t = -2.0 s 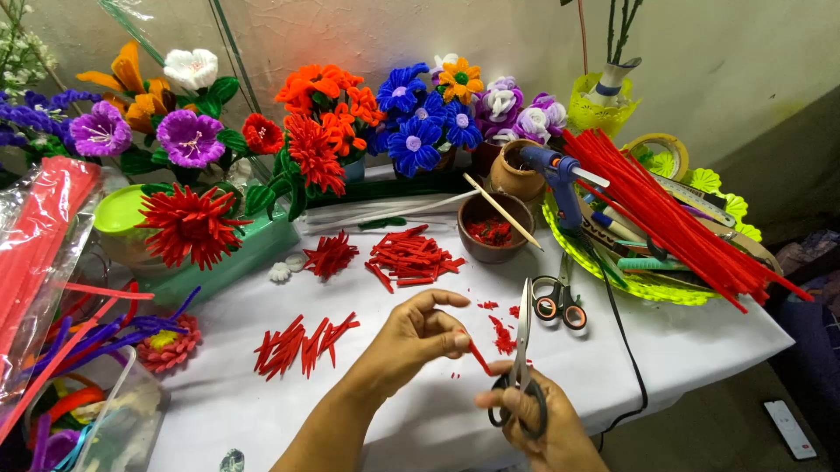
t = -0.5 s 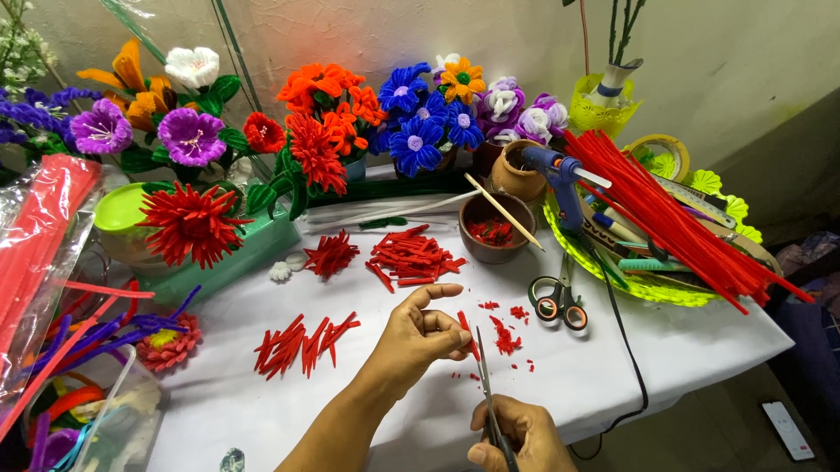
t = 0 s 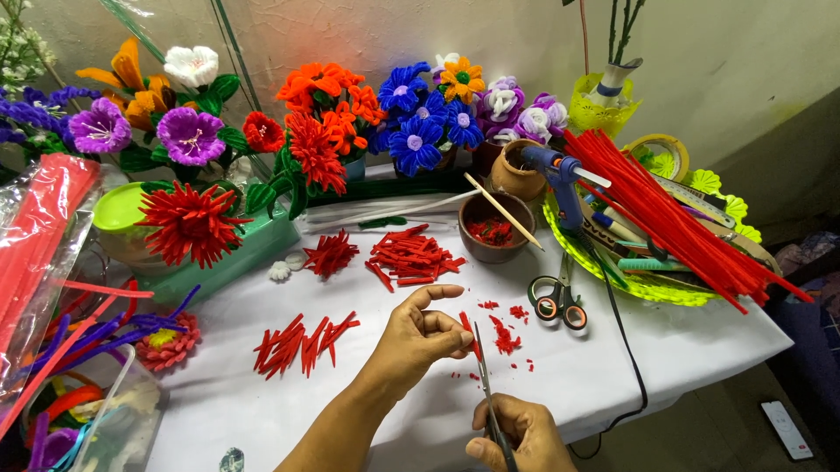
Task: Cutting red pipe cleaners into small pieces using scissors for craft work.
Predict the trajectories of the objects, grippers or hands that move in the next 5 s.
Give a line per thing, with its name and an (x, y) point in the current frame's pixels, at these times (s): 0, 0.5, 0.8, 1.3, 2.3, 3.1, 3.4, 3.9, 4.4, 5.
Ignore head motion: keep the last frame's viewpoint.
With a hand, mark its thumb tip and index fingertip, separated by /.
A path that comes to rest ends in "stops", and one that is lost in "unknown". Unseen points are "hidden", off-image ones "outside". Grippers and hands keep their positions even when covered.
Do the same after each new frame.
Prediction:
large black-handled scissors: (488, 397) (488, 393) (488, 392) (498, 390) (485, 381) (500, 351) (499, 365) (478, 377) (473, 377) (471, 374)
short red pipe cleaner piece: hidden hidden hidden hidden (417, 296) (463, 386) (466, 390) (457, 395) (454, 396) (449, 398)
left hand: (471, 336)/(461, 294) (471, 333)/(459, 294) (470, 331)/(459, 293) (318, 326)/(317, 313) (419, 298)/(421, 286) (460, 384)/(466, 386) (454, 394)/(448, 370) (459, 402)/(459, 407) (459, 396)/(454, 403) (447, 397)/(446, 408)
right hand: (466, 446)/(479, 434) (468, 439)/(484, 436) (465, 433)/(484, 435) (477, 438)/(496, 405) (499, 429)/(507, 422) (472, 402)/(478, 394) (470, 413)/(482, 397) (460, 408)/(474, 406) (459, 413)/(471, 407) (468, 410)/(469, 407)

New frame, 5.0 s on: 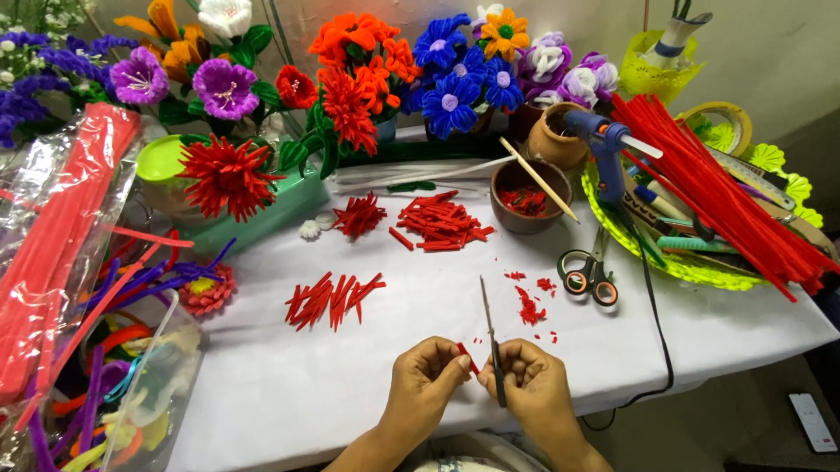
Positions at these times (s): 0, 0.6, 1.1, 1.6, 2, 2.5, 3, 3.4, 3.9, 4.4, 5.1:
large black-handled scissors: (492, 338) (501, 378) (494, 386) (495, 386) (496, 385) (496, 383) (495, 382) (541, 338) (552, 325) (507, 375) (500, 388)
short red pipe cleaner piece: (469, 359) (478, 316) (473, 330) (475, 329) (475, 329) (474, 327) (473, 327) (494, 349) (500, 349) (475, 327) (480, 328)
left hand: (468, 358)/(465, 368) (477, 306)/(468, 320) (471, 320)/(465, 335) (473, 322)/(467, 337) (473, 321)/(471, 335) (473, 319)/(470, 334) (472, 318)/(472, 333) (491, 345)/(490, 347) (500, 357)/(495, 352) (474, 323)/(471, 333) (478, 323)/(475, 337)
right hand: (486, 372)/(488, 369) (502, 423)/(487, 418) (488, 434)/(489, 431) (497, 434)/(492, 433) (498, 429)/(498, 433) (497, 429)/(502, 433) (494, 422)/(500, 430) (511, 379)/(508, 367) (503, 361)/(517, 356) (505, 429)/(499, 420) (499, 436)/(499, 435)

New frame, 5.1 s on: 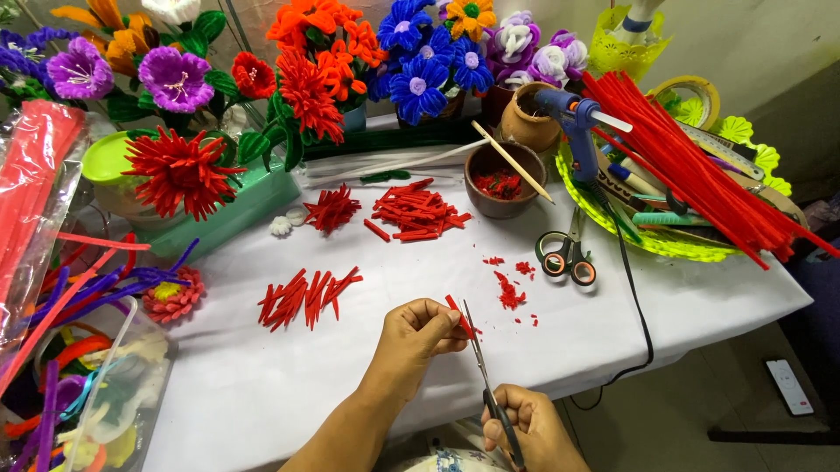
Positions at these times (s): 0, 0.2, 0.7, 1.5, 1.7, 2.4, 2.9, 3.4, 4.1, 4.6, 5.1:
short red pipe cleaner piece: (459, 317) (460, 318) (459, 318) (458, 318) (437, 313) hidden hidden hidden hidden hidden hidden
short red pipe cleaner piece: (377, 229) (377, 229) (377, 229) (377, 229) (377, 229) (381, 235) hidden hidden (421, 256) (455, 304) (451, 306)
left hand: (457, 312)/(455, 326) (458, 312)/(456, 326) (458, 312)/(456, 326) (456, 313)/(456, 324) (436, 309)/(433, 316) (346, 253)/(375, 236) (378, 230)/(376, 233) (390, 244)/(393, 237) (422, 255)/(422, 237) (454, 299)/(445, 275) (452, 303)/(441, 278)
right hand: (485, 425)/(485, 424) (486, 422)/(488, 425) (483, 425)/(491, 427) (478, 416)/(499, 427) (478, 412)/(491, 435) (486, 405)/(478, 417) (488, 407)/(481, 418) (486, 410)/(478, 419) (486, 408)/(478, 422) (489, 417)/(481, 421) (477, 413)/(480, 424)

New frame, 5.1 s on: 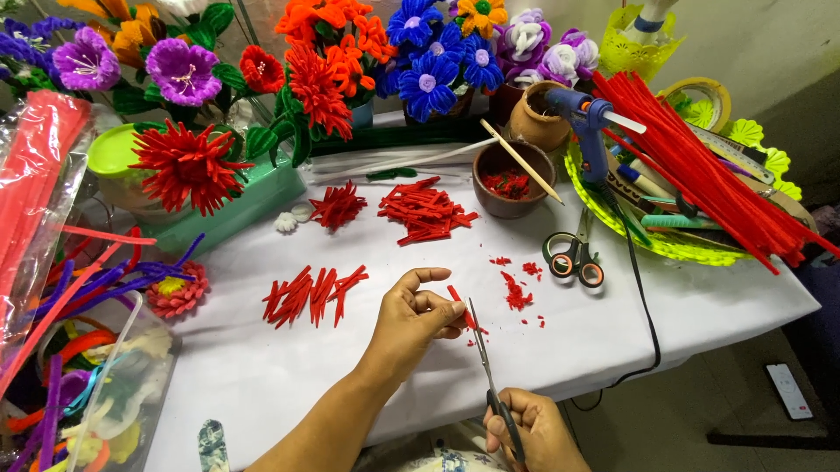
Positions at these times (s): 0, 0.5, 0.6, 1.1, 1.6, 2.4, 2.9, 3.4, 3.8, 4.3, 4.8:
large black-handled scissors: (490, 375) (488, 374) (488, 374) (487, 374) (486, 375) (487, 376) (487, 376) (523, 338) (524, 320) (523, 340) (493, 386)
short red pipe cleaner piece: (461, 307) (461, 306) (461, 306) (459, 303) (458, 303) (459, 304) (457, 304) (470, 323) (484, 348) (480, 334) (462, 308)
left hand: (462, 304)/(451, 277) (461, 303)/(450, 278) (461, 303)/(449, 276) (459, 299)/(446, 274) (459, 301)/(447, 274) (457, 300)/(446, 274) (458, 299)/(447, 275) (471, 325)/(466, 311) (487, 355)/(487, 344) (485, 337)/(479, 306) (467, 311)/(457, 278)
right hand: (485, 414)/(488, 425) (484, 409)/(496, 425) (485, 412)/(492, 426) (486, 412)/(492, 427) (482, 413)/(492, 429) (483, 420)/(499, 429) (481, 418)/(496, 429) (503, 384)/(496, 385) (491, 367)/(492, 361) (490, 372)/(499, 373) (494, 444)/(493, 435)

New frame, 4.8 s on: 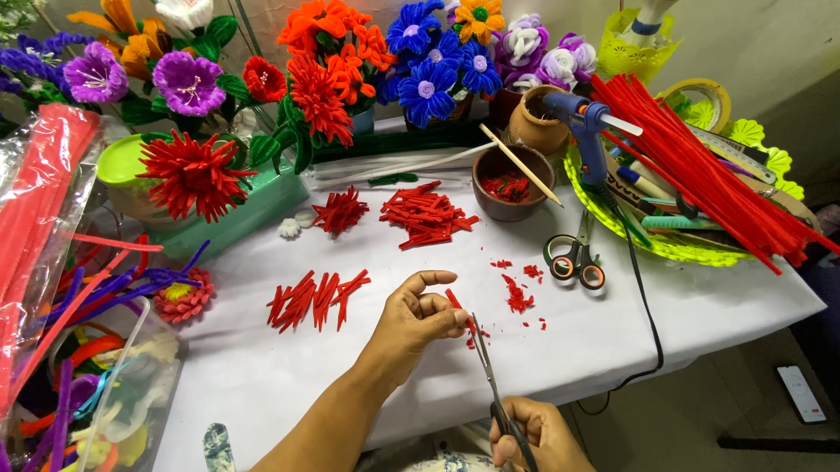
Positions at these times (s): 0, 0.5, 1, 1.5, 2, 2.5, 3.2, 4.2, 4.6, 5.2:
short red pipe cleaner piece: (461, 311) (461, 314) (462, 316) (461, 318) (460, 318) (461, 318) (334, 279) hidden hidden hidden
short red pipe cleaner piece: hidden hidden hidden hidden hidden hidden hidden (408, 242) (426, 242) (444, 281)
left hand: (465, 314)/(456, 281) (466, 318)/(455, 284) (467, 318)/(458, 285) (460, 311)/(450, 279) (459, 312)/(448, 278) (461, 312)/(449, 279) (341, 281)/(338, 265) (403, 253)/(405, 254) (421, 244)/(409, 246) (450, 289)/(438, 291)
right hand: (495, 446)/(495, 438) (494, 436)/(496, 440) (489, 433)/(497, 440) (491, 432)/(498, 441) (490, 435)/(503, 443) (485, 430)/(509, 441) (491, 411)/(497, 424) (492, 415)/(499, 431) (491, 415)/(502, 435) (494, 422)/(494, 432)

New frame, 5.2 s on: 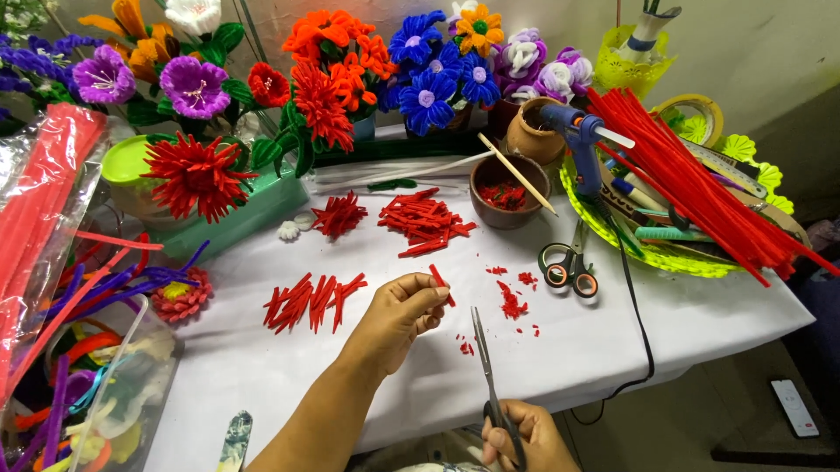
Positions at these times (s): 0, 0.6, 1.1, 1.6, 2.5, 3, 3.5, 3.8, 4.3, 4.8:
large black-handled scissors: (490, 383) (485, 384) (484, 383) (484, 386) (484, 384) (522, 329) (539, 316) (520, 323) (487, 377) (485, 377)
short red pipe cleaner piece: (442, 285) (460, 314) (460, 315) (458, 317) (456, 317) (478, 349) (483, 333) (477, 334) (462, 312) (461, 315)
left hand: (448, 292)/(436, 294) (464, 317)/(457, 328) (465, 319)/(461, 331) (455, 306)/(451, 314) (450, 303)/(446, 312) (472, 338)/(472, 338) (481, 342)/(476, 340) (478, 336)/(478, 344) (462, 309)/(455, 319) (460, 310)/(459, 322)
right hand: (488, 426)/(488, 436) (480, 425)/(484, 436) (478, 423)/(490, 437) (479, 427)/(491, 439) (476, 422)/(501, 438) (496, 373)/(492, 372) (484, 352)/(498, 351) (476, 355)/(489, 357) (480, 420)/(478, 427) (481, 419)/(486, 428)

